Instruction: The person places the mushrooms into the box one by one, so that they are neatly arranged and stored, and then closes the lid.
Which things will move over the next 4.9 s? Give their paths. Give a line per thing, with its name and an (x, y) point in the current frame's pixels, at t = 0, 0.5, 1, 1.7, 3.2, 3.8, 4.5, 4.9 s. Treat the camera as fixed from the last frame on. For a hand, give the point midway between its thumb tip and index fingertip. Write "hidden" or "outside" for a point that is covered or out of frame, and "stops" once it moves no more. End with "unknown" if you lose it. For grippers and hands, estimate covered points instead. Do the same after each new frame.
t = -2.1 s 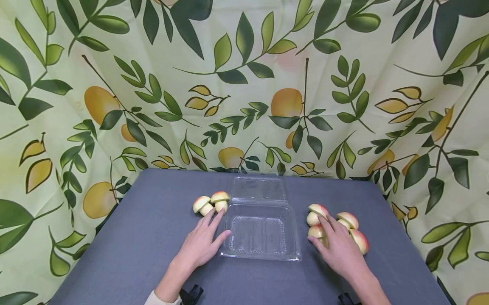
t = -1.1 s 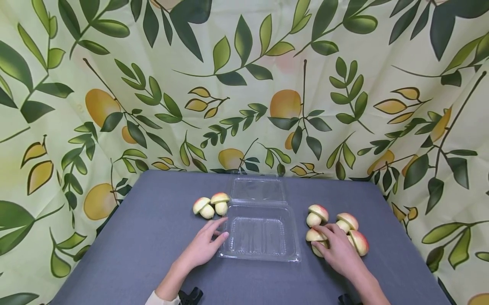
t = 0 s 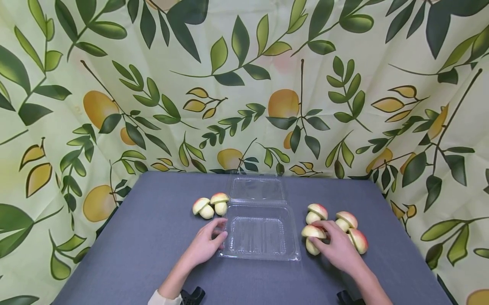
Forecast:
toy mushroom with red-tinted cap: (313, 239) (310, 232) (300, 226) (287, 220) (250, 219) (241, 222) stops
right hand: (313, 233) (312, 227) (301, 221) (288, 215) (251, 215) (243, 218) (250, 216) (262, 218)

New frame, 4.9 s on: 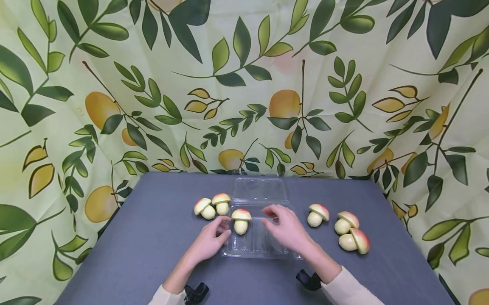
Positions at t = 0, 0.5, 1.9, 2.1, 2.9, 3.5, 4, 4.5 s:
toy mushroom with red-tinted cap: (317, 215) (317, 215) (315, 215) (311, 214) (307, 212) (293, 210) (275, 214) (266, 218)
right hand: (264, 218) (282, 225) (317, 208) (316, 209) (314, 205) (298, 202) (279, 207) (268, 213)

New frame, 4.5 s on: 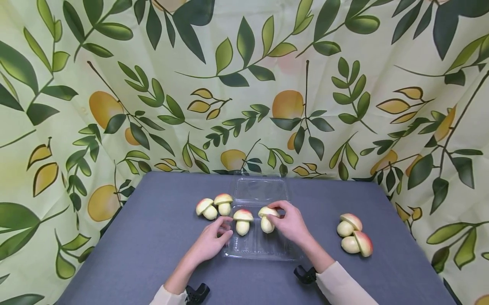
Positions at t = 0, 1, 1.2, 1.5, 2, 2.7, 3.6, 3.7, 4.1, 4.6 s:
toy mushroom with red-tinted cap: (358, 244) (358, 244) (358, 244) (358, 244) (358, 244) (358, 244) (357, 244) (357, 242) (357, 242) (343, 233)
right hand: (270, 214) (269, 217) (275, 216) (285, 214) (310, 216) (347, 222) (363, 240) (363, 240) (362, 237) (347, 229)

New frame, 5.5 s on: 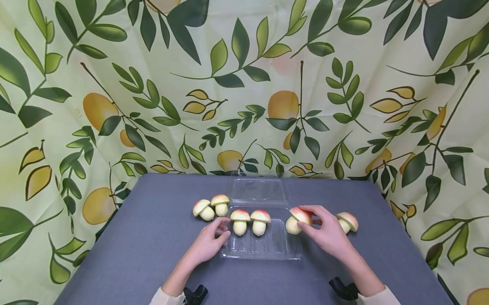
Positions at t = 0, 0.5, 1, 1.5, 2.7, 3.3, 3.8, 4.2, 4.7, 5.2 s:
toy mushroom with red-tinted cap: (298, 220) (283, 220) (279, 220) stops
toy mushroom with red-tinted cap: (346, 223) (346, 223) (346, 223) (346, 223) (346, 223) (346, 223) (344, 224) (341, 224) (329, 222) (315, 221)
right hand: (301, 217) (284, 218) (279, 218) (279, 217) (319, 217) (349, 217) (353, 218) (348, 217) (335, 216) (320, 214)

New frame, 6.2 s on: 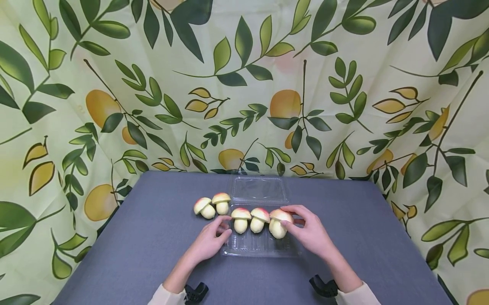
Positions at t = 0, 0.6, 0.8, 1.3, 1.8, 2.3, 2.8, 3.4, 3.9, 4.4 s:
toy mushroom with red-tinted cap: (280, 224) (266, 230) (260, 233) (249, 236) (242, 239) stops
right hand: (283, 217) (268, 224) (261, 228) (249, 233) (241, 237) (249, 235) (268, 229) (290, 224) (298, 226) (295, 226)

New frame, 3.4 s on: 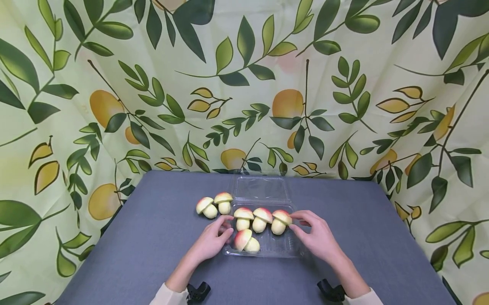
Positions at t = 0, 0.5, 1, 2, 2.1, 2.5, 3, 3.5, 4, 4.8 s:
left hand: (236, 227) (236, 227) (236, 226) (236, 225) (235, 224) (226, 220) (210, 208) (203, 200) stops

